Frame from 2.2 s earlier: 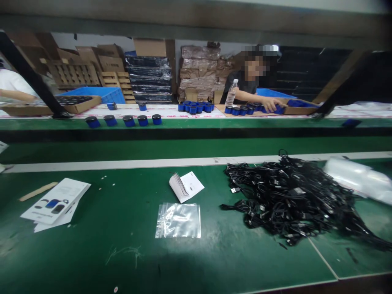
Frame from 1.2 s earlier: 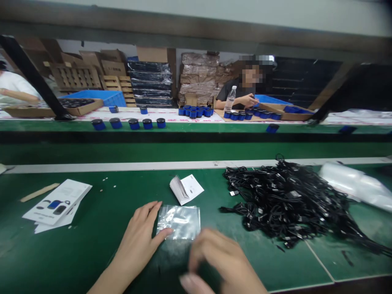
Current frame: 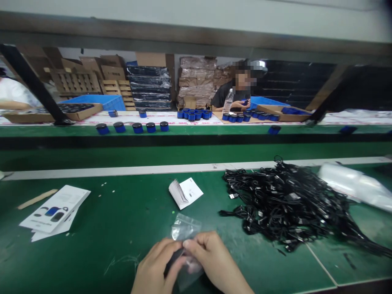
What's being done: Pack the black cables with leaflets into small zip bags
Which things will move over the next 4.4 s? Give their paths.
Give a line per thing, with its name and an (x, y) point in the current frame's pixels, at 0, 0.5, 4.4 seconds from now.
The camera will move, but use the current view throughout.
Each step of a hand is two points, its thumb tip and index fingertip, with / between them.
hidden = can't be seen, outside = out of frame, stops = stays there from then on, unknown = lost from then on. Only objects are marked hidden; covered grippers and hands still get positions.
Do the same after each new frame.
small clear zip bag: (186, 243) (184, 240) (168, 238)
small clear zip bag: hidden (198, 243) (199, 225)
left hand: (180, 257)/(184, 247) (167, 248)/(174, 224) (158, 237)/(164, 254)
right hand: (180, 239)/(186, 260) (205, 234)/(200, 236) (201, 191)/(202, 201)

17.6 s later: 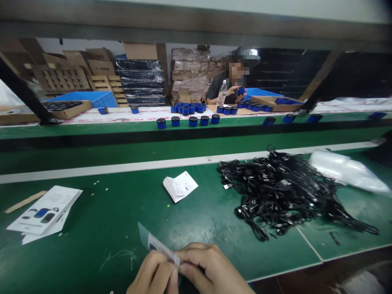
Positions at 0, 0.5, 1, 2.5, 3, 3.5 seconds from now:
small clear zip bag: (157, 247) (164, 245) (166, 244) hidden (179, 272) (179, 277)
small white printed leaflet: (159, 247) (163, 242) (164, 241) hidden hidden hidden
bundled black cable: (252, 224) (252, 224) (235, 220) (175, 248) (176, 271) (180, 281)
right hand: (180, 266)/(164, 274) (188, 249)/(179, 250) (238, 226)/(232, 211) (188, 270)/(182, 263) (184, 266)/(177, 267) (190, 256)/(192, 268)

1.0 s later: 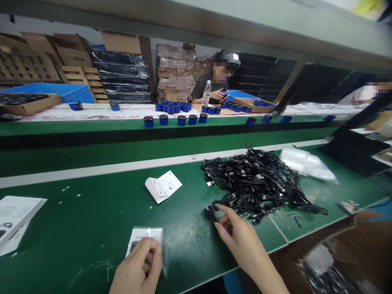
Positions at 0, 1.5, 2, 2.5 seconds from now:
small clear zip bag: (146, 249) hidden (160, 276) (159, 281)
bundled black cable: (216, 216) (155, 252) (156, 275) (159, 286)
right hand: (219, 221)/(214, 208) (169, 272)/(163, 266) (166, 269)/(157, 271) (171, 258)/(173, 269)

